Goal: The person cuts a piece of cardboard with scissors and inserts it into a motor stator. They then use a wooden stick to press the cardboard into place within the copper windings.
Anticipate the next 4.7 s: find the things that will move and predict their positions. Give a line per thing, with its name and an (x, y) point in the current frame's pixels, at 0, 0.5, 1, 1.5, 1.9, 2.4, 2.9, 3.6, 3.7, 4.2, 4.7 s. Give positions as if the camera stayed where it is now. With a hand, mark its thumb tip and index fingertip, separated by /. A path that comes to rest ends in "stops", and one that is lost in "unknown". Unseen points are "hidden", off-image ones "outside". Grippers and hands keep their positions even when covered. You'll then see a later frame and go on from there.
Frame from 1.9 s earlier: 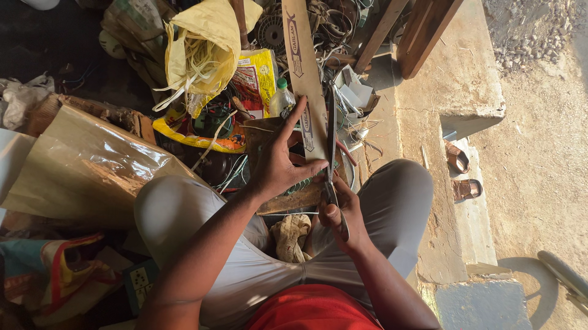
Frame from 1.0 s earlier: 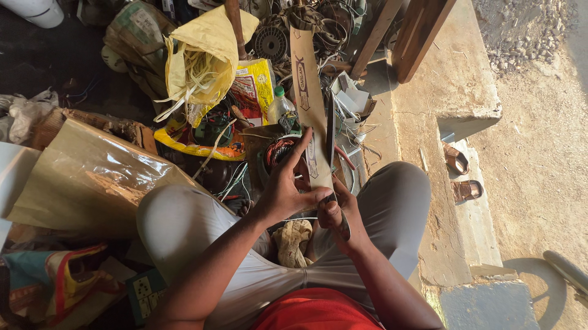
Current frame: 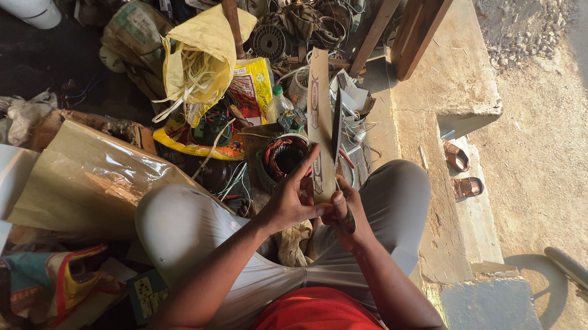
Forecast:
large metal scissors: (335, 160) (318, 173) (318, 174) (324, 172) (327, 166) (330, 164) (332, 160) (333, 156) (333, 155) (347, 155) (357, 98)
tan printed cardboard strip: (320, 128) (298, 135) (301, 154) (309, 163) (315, 169) (317, 182) (320, 195) (325, 205) (326, 206) (332, 223) (288, 185)
left hand: (331, 210)/(313, 145) (306, 167)/(294, 125) (308, 176)/(298, 141) (316, 187)/(308, 150) (323, 193)/(314, 154) (324, 202)/(317, 164) (326, 211)/(319, 171) (329, 224)/(322, 179) (329, 223)/(322, 179) (334, 238)/(331, 189) (296, 194)/(286, 154)
right hand: (340, 196)/(319, 179) (317, 212)/(309, 191) (313, 213)/(307, 194) (329, 213)/(311, 195) (335, 210)/(313, 186) (340, 203)/(317, 178) (344, 199)/(316, 173) (342, 201)/(319, 180) (342, 199)/(319, 179) (354, 184)/(333, 159) (342, 128)/(345, 127)

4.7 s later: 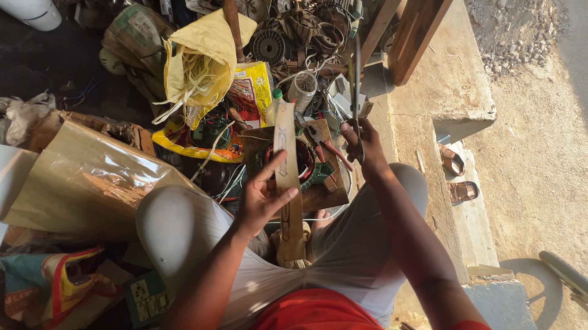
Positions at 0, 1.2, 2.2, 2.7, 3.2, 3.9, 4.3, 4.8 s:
large metal scissors: (356, 96) (319, 168) (301, 192) (300, 193) (344, 147) (315, 132) (301, 110) (301, 110)
tan printed cardboard strip: (288, 183) (297, 193) (264, 156) (264, 155) (264, 143) (251, 151) (252, 135) (302, 131)
left hand: (296, 193)/(286, 152) (262, 190)/(273, 170) (281, 183)/(261, 144) (279, 183)/(260, 145) (285, 192)/(258, 139) (257, 161)/(235, 128) (261, 163)/(231, 128) (278, 131)/(279, 120)
right hand: (342, 126)/(344, 126) (318, 178)/(331, 164) (311, 233)/(299, 205) (316, 234)/(297, 207) (334, 177)/(340, 155) (325, 154)/(324, 141) (328, 140)/(328, 130) (316, 132)/(319, 131)

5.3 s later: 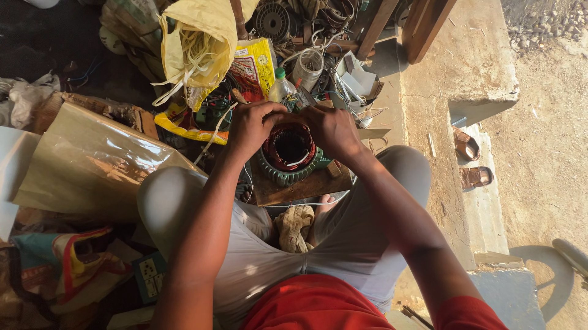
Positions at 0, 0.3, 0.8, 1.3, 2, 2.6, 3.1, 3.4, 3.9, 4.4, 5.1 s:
tan printed cardboard strip: (301, 118) (300, 119) (299, 123) (297, 124) (294, 121) (290, 115) (286, 118) (275, 112) (326, 136) (330, 138) (325, 139)
left hand: (281, 117)/(283, 109) (283, 116)/(286, 107) (284, 118)/(289, 110) (280, 119)/(287, 112) (280, 118)/(280, 110) (287, 143)/(271, 126) (282, 138)/(273, 127) (283, 139)/(272, 125) (280, 141)/(267, 99) (279, 135)/(279, 98) (275, 136)/(264, 100)
right hand: (307, 122)/(302, 113) (308, 120)/(307, 117) (309, 124)/(306, 122) (306, 126)/(306, 126) (297, 122)/(305, 123) (298, 118)/(289, 111) (296, 116)/(292, 117) (285, 116)/(276, 114) (288, 119)/(277, 111) (289, 114)/(280, 111) (287, 119)/(275, 115)

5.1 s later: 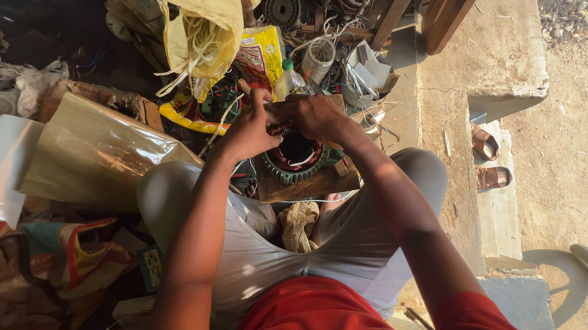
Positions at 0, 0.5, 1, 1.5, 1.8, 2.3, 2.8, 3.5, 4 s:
tan printed cardboard strip: (331, 142) (330, 146) (330, 142) (334, 143) (335, 142) (325, 137) (327, 136) (323, 129) (287, 121)
left hand: (280, 138)/(269, 100) (270, 136)/(265, 117) (274, 136)/(272, 123) (276, 138)/(275, 129) (275, 132)/(272, 122) (273, 135)/(274, 127) (273, 136)/(271, 126) (278, 133)/(276, 122) (278, 134)/(276, 127)

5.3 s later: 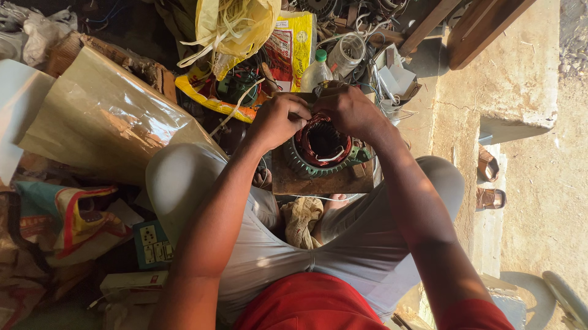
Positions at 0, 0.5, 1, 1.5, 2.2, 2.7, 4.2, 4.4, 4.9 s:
tan printed cardboard strip: (322, 92) (325, 89) (326, 84) (337, 67) (313, 81) (341, 76) (345, 86) (348, 84) (338, 83)
left hand: (305, 123)/(308, 117) (300, 126)/(299, 120) (298, 128)/(298, 118) (301, 129)/(300, 119) (295, 129)/(286, 128) (298, 134)/(285, 129) (299, 132)/(290, 124) (298, 135)/(291, 130) (299, 134)/(290, 132)
right hand: (318, 114)/(315, 110) (310, 117)/(305, 115) (314, 114)/(308, 109) (312, 115)/(306, 109) (313, 107)/(295, 102) (310, 112)/(287, 109) (313, 115)/(294, 108) (315, 114)/(297, 105) (314, 116)/(291, 108)

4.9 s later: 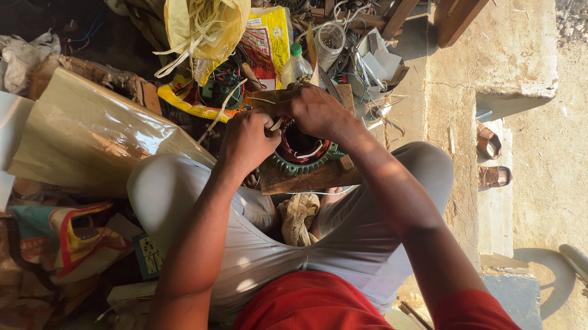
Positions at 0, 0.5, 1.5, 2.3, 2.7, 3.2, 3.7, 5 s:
tan printed cardboard strip: (314, 78) (322, 81) (285, 72) (322, 169) (335, 180) (363, 196) (346, 170) (342, 162)
left hand: (280, 133)/(271, 132) (277, 137)/(268, 136) (261, 148)/(264, 132) (332, 165)/(319, 161) (347, 165)/(338, 140) (323, 166)/(323, 118) (327, 163)/(318, 121) (310, 132)/(318, 118)
right hand: (292, 114)/(268, 108) (290, 111)/(266, 99) (285, 123)/(269, 121) (331, 164)/(334, 139) (342, 151)/(333, 139) (353, 151)/(342, 136) (342, 126)/(360, 112) (341, 119)/(352, 111)

